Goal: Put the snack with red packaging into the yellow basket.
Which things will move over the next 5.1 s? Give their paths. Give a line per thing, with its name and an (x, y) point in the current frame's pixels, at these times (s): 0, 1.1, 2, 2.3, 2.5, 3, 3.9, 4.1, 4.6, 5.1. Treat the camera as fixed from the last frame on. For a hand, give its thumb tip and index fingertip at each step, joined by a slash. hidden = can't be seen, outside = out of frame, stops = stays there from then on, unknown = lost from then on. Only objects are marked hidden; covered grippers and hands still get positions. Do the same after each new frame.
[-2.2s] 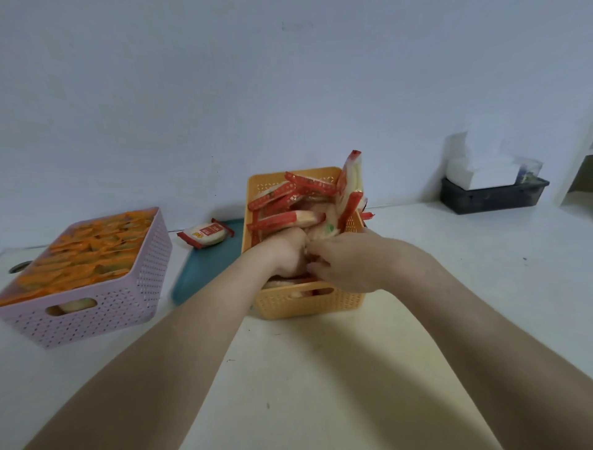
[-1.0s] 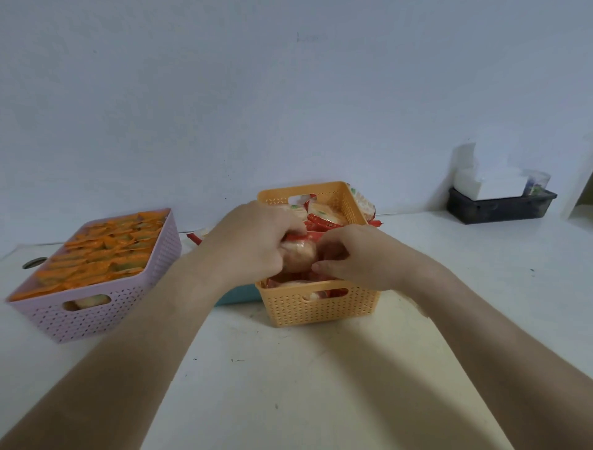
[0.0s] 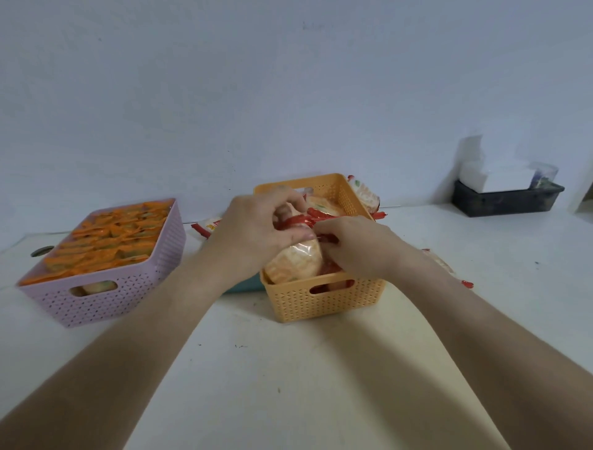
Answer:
yellow perforated basket: (317, 251) (311, 258) (319, 265) (319, 265) (319, 265) (319, 265) (319, 265) (319, 265) (319, 265) (313, 268)
red-edged rice cracker packet: (296, 254) (320, 271) hidden hidden hidden hidden hidden hidden hidden hidden
red-edged rice cracker packet: hidden hidden (333, 219) (348, 231) (355, 232) hidden hidden hidden hidden hidden
red-edged rice cracker packet: hidden hidden hidden hidden hidden (296, 217) (304, 256) (300, 262) hidden hidden
red-edged rice cracker packet: hidden hidden hidden hidden hidden hidden hidden hidden (296, 257) (309, 278)
left hand: (314, 233)/(309, 209) (328, 280)/(320, 282) (302, 231)/(318, 236) (323, 265)/(325, 268) (328, 259)/(322, 261) (290, 221)/(277, 206) (287, 265)/(301, 250) (286, 249)/(296, 244) (322, 227)/(318, 213) (341, 298)/(322, 269)
right hand: (317, 238)/(303, 243) (329, 298)/(342, 279) (341, 198)/(344, 203) (352, 213)/(345, 200) (359, 216)/(351, 213) (324, 241)/(335, 251) (317, 241)/(297, 239) (316, 255)/(288, 253) (306, 250)/(312, 232) (314, 252)/(331, 276)

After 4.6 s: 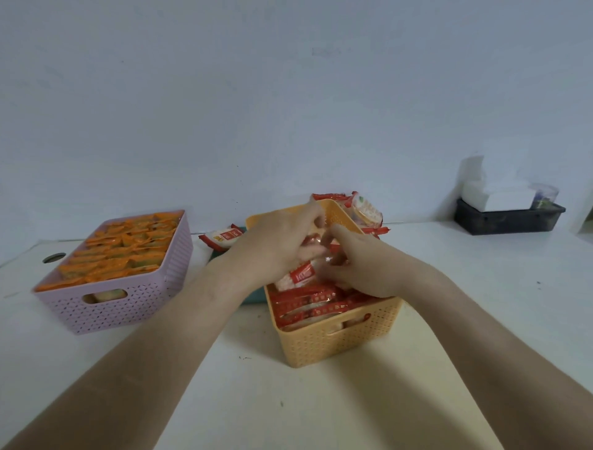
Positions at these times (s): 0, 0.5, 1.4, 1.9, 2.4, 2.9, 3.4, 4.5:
yellow perforated basket: (322, 283) (317, 282) (318, 289) (316, 288) (310, 288) (310, 300) (313, 294) (313, 294)
red-edged rice cracker packet: (425, 302) (425, 302) (425, 302) (425, 302) (426, 272) (427, 255) (334, 235) hidden
red-edged rice cracker packet: (301, 271) (313, 292) hidden hidden hidden hidden hidden hidden
red-edged rice cracker packet: hidden hidden (293, 245) (287, 218) (292, 275) hidden hidden hidden
bunch of red-edged cracker packets: (354, 206) (354, 206) (354, 206) (354, 206) (354, 206) (354, 206) (354, 206) (303, 177)
left hand: (327, 242)/(322, 229) (344, 312)/(326, 284) (290, 263)/(276, 256) (283, 221)/(284, 198) (305, 252)/(293, 273) (346, 207)/(355, 208) (309, 248)/(326, 259) (290, 202)/(301, 181)
right hand: (311, 264)/(317, 247) (319, 266)/(335, 290) (316, 245)/(317, 230) (313, 275)/(330, 286) (343, 231)/(335, 229) (424, 252)/(428, 237) (316, 264)/(329, 265) (321, 198)/(313, 168)

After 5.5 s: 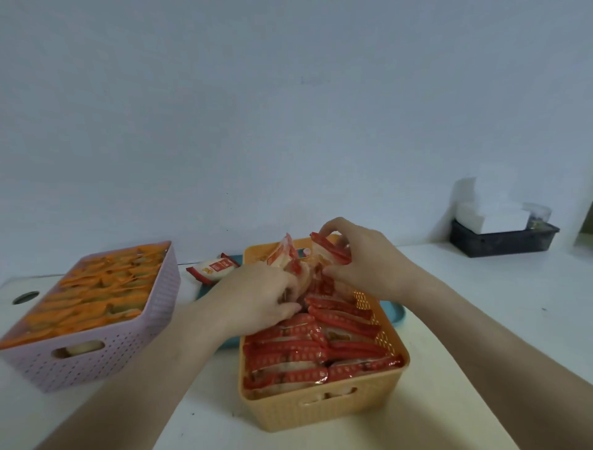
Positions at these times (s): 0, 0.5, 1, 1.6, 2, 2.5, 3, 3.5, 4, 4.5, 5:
bunch of red-edged cracker packets: (308, 260) (315, 265) (317, 263) (323, 252) (313, 256) (319, 252) hidden hidden hidden hidden hidden
red-edged rice cracker packet: hidden hidden hidden hidden hidden hidden hidden hidden (304, 234) (318, 260) (325, 257)
left hand: (304, 302)/(294, 305) (300, 298)/(326, 248) (295, 301)/(305, 304) (294, 278)/(305, 279) (288, 256)/(299, 266) (308, 258)/(323, 262) (314, 262)/(332, 278) (299, 287)/(308, 290) (315, 264)/(316, 270) (300, 242)/(301, 246) (266, 264)/(293, 253)
right hand: (323, 265)/(316, 234) (334, 283)/(313, 263) (329, 282)/(321, 275) (345, 286)/(319, 275) (346, 247)/(342, 243) (335, 268)/(323, 255) (336, 279)/(322, 273) (331, 289)/(324, 296) (332, 288)/(330, 295) (332, 249)/(337, 220) (333, 246)/(331, 235)

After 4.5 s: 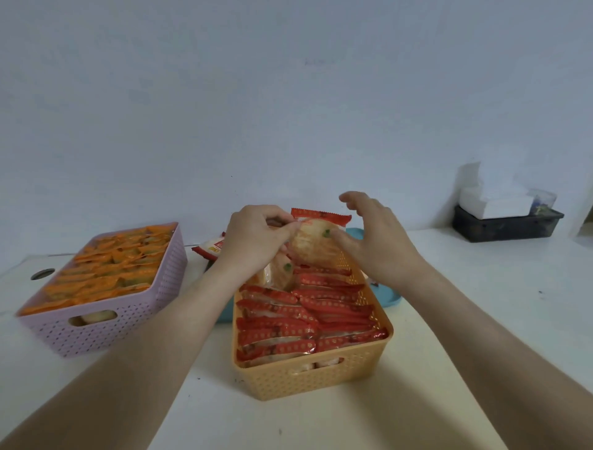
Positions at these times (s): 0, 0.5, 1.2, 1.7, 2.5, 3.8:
yellow perforated basket: (308, 315) (308, 315) (308, 315) (308, 315) (308, 315) (307, 339)
red-edged rice cracker packet: (317, 238) (324, 235) (324, 246) (311, 259) hidden hidden
red-edged rice cracker packet: (276, 272) (275, 265) (275, 263) (267, 266) (271, 260) hidden
left hand: (300, 221)/(301, 224) (268, 242)/(294, 231) (269, 273)/(277, 244) (278, 236)/(280, 245) (276, 246)/(280, 245) (290, 251)/(272, 282)
right hand: (331, 227)/(337, 199) (333, 225)/(331, 214) (332, 245)/(333, 238) (332, 252)/(325, 253) (331, 255)/(327, 259) (307, 252)/(309, 243)

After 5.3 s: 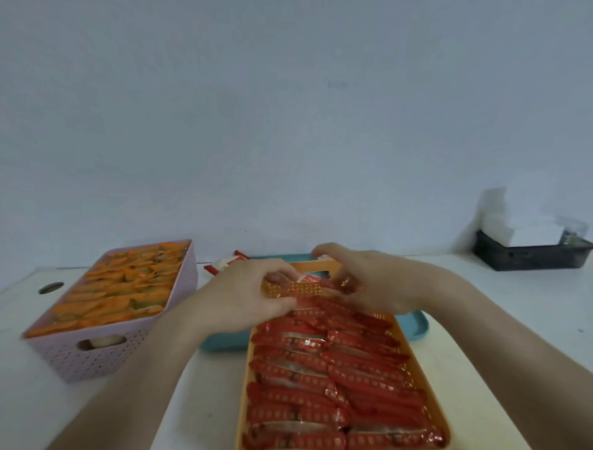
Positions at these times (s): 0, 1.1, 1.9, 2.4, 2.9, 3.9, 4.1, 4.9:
red-edged rice cracker packet: hidden hidden (339, 237) (342, 258) (296, 262) (303, 283) stops
red-edged rice cracker packet: hidden hidden hidden (274, 231) (278, 255) (285, 297) stops
red-edged rice cracker packet: hidden (285, 258) (285, 258) (285, 258) (285, 258) (285, 258) (277, 258) (283, 200)
red-edged rice cracker packet: hidden (334, 259) (334, 259) (334, 259) (334, 259) (334, 259) (323, 262) (312, 207)
right hand: (325, 290)/(308, 252) (350, 288)/(360, 265) (339, 246)/(326, 197) (338, 241)/(329, 212) (288, 255)/(279, 249) (328, 267)/(335, 244) (330, 269)/(329, 252) (331, 214)/(318, 218)

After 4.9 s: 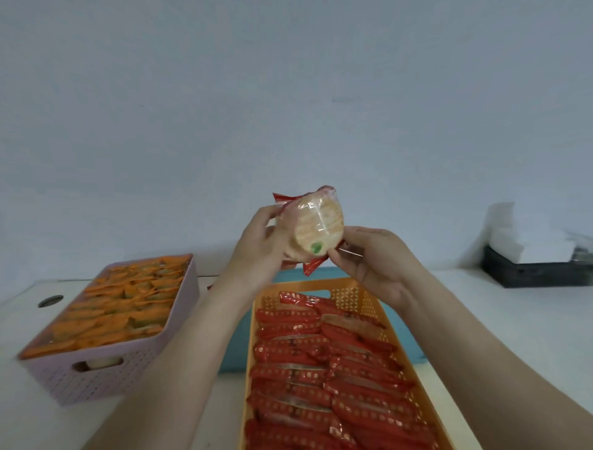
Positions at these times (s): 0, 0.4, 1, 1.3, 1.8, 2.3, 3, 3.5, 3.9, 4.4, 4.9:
yellow perforated basket: (334, 380) (334, 380) (334, 380) (334, 380) (334, 380) (334, 380) (334, 380) (334, 380) (334, 380) (331, 378) (348, 307)
red-edged rice cracker packet: (230, 277) (230, 277) (230, 277) (230, 277) (239, 278) (266, 232) (325, 281) hidden hidden hidden hidden
red-edged rice cracker packet: (289, 227) (289, 265) (290, 313) hidden hidden hidden hidden hidden hidden hidden hidden
red-edged rice cracker packet: (317, 225) (345, 253) (336, 293) hidden hidden hidden hidden hidden hidden hidden hidden
left hand: (296, 208)/(295, 208) (345, 276)/(344, 233) (277, 287)/(272, 293) (289, 296)/(293, 299) (253, 296)/(240, 269) (259, 245)/(257, 241) (317, 313)/(320, 302) (292, 295)/(297, 279) (304, 336)/(296, 300) (269, 414)/(272, 372) (301, 321)/(318, 307)
right hand: (336, 233)/(323, 237) (335, 275)/(329, 220) (342, 288)/(328, 282) (318, 304)/(334, 320) (324, 263)/(316, 259) (291, 271)/(299, 208) (337, 280)/(319, 271) (327, 282)/(321, 261) (306, 330)/(312, 293) (379, 360)/(370, 353) (424, 300)/(400, 313)

